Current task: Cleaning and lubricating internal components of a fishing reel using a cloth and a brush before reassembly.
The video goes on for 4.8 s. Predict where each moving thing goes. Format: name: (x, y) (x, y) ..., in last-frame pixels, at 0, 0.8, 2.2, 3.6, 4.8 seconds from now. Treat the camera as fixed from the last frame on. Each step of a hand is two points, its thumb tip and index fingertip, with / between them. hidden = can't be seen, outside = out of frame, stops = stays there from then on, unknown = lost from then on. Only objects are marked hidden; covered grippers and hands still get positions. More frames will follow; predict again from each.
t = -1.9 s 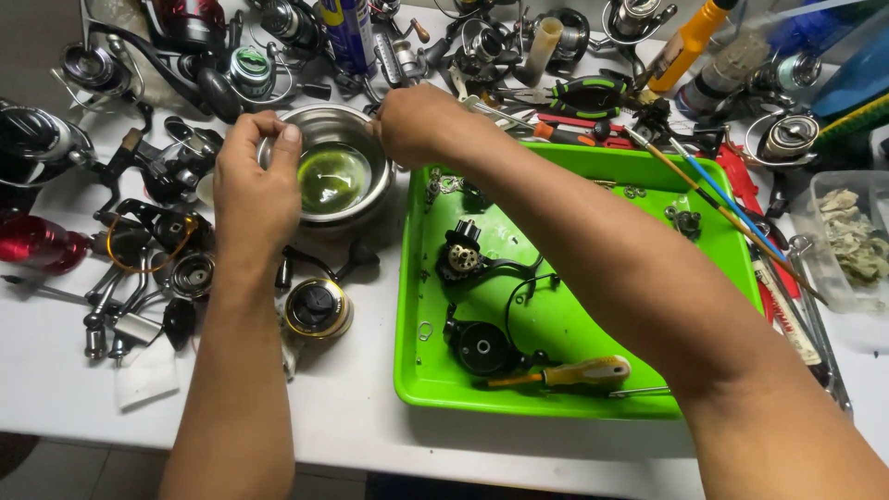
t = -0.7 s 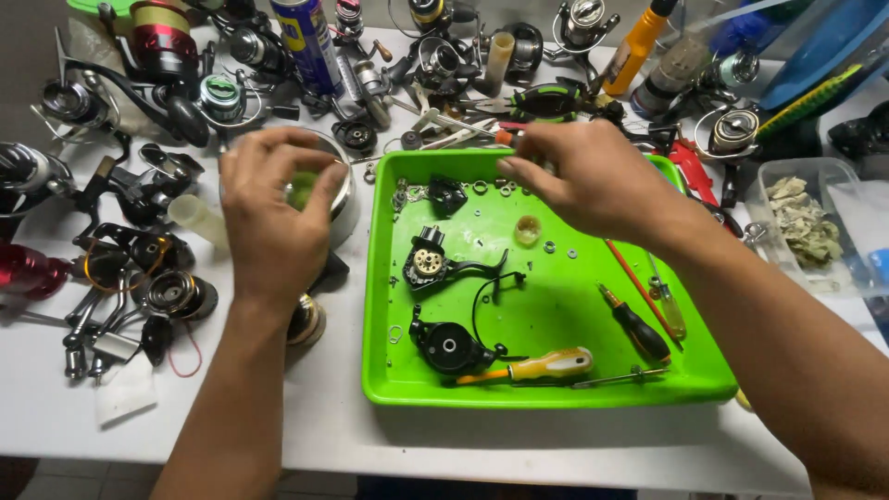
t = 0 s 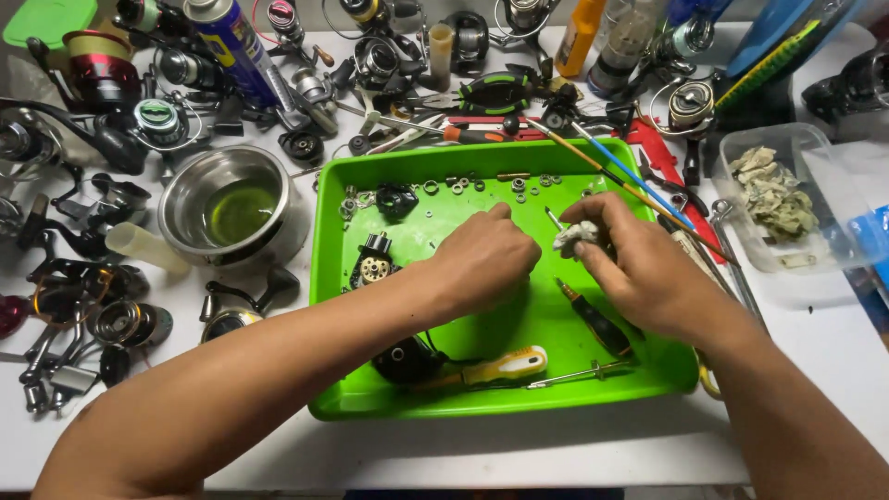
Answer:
crumpled white cleaning cloth: (575, 236) (586, 216) (494, 279) (506, 286) (547, 305)
left hand: (517, 270)/(510, 271) (462, 222)/(505, 150) (479, 289)/(490, 287) (477, 292)/(479, 303) (427, 260)/(418, 241)
right hand: (586, 248)/(569, 216) (609, 221)/(614, 202) (506, 283)/(504, 278) (514, 298)/(509, 276) (529, 321)/(529, 301)

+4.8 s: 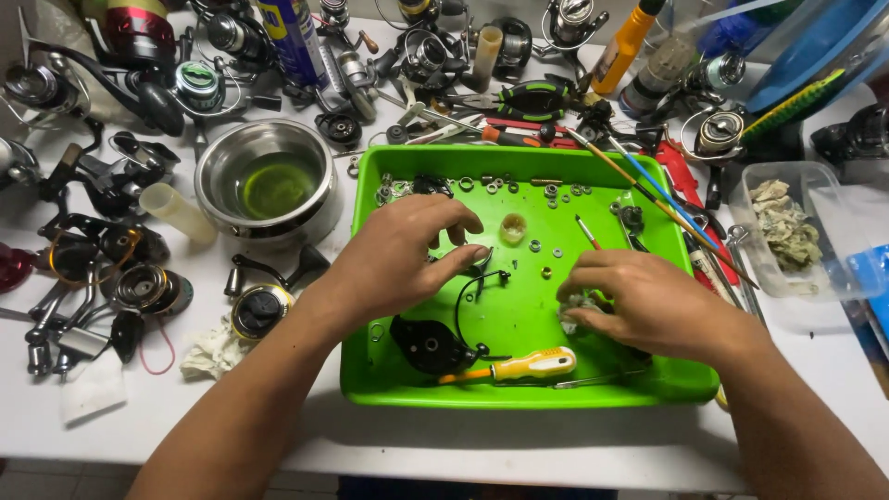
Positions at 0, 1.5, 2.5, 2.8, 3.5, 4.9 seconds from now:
red-handled paintbrush: (590, 237) (590, 237) (647, 233) (682, 167) (613, 180) (591, 211)
curved black wire reel part: (468, 285) (442, 188) (455, 187) (476, 182) (447, 194) (476, 199)
left hand: (483, 252)/(473, 233) (437, 194)/(445, 195) (458, 187)/(456, 199) (470, 181)/(479, 193) (436, 183)/(449, 190) (478, 195)/(490, 189)
right hand: (565, 322)/(562, 304) (651, 176)/(648, 183) (630, 205)/(627, 178) (639, 174)/(610, 175) (571, 203)/(563, 195) (559, 223)/(546, 213)

